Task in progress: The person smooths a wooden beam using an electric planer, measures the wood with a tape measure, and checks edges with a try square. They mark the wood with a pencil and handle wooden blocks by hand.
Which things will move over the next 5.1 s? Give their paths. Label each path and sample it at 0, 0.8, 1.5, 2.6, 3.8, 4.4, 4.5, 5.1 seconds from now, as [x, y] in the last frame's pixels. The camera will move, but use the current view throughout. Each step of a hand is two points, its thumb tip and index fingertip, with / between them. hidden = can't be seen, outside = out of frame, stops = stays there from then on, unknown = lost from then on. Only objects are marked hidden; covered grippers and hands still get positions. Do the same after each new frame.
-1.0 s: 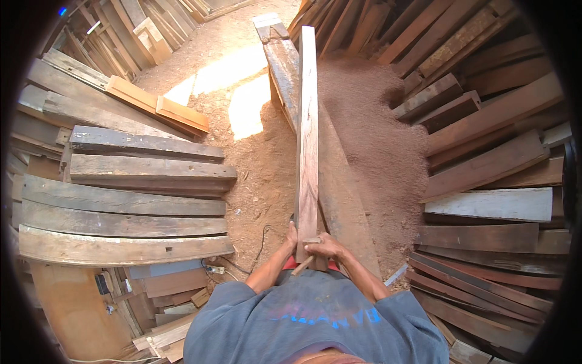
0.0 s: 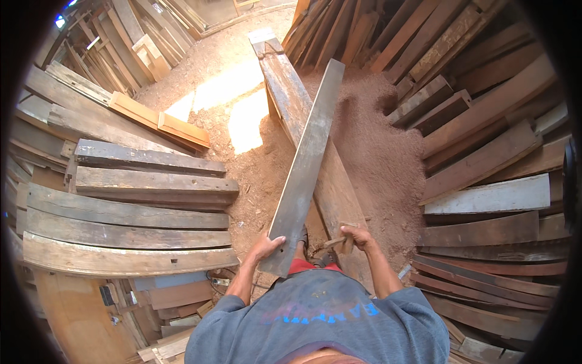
long pale wooden beam: [307, 164] [332, 151] [356, 163] [341, 199] [369, 211] stops
wooden marking gauge: [340, 242] [381, 236] [379, 208] [358, 281] [361, 284] [357, 296] [354, 305] [351, 300]
left hand: [286, 239]/[277, 233] [257, 240]/[241, 225] [241, 224]/[232, 212] [253, 154]/[257, 124] [350, 212]/[364, 196] stops
right hand: [342, 228]/[340, 225] [386, 226]/[385, 225] [386, 199]/[390, 193] [367, 273]/[368, 277] [369, 276]/[370, 277] [366, 292]/[363, 293] [367, 298]/[366, 301] [363, 295]/[360, 298]

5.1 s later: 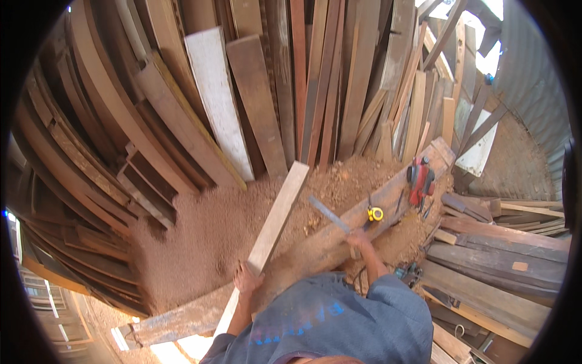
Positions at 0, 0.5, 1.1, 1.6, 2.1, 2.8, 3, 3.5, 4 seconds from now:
long pale wooden beam: [260, 255] [261, 255] [264, 253] [255, 272] [247, 287] [229, 307] [221, 311] [203, 315] [207, 310]
wooden marking gauge: [353, 248] hidden hidden hidden [315, 176] [361, 197] [356, 209] [313, 260] [292, 230]
metal try square: [332, 217] [341, 223] [361, 197] [354, 206] [347, 217] [335, 234] stops
left hand: [263, 275]/[242, 262] [264, 276]/[245, 262] [267, 275]/[245, 259] [265, 277]/[247, 263] [262, 310]/[262, 310] [212, 314]/[214, 316] [200, 321]/[202, 326] [206, 311]/[196, 326] [291, 276]/[283, 261]
right hand: [345, 237]/[350, 237] [323, 227]/[323, 222] [351, 209]/[355, 207] [357, 209]/[363, 205] [309, 166]/[308, 165] [346, 196]/[348, 195] [341, 211]/[342, 211] [308, 261]/[305, 262] [281, 224]/[279, 220]

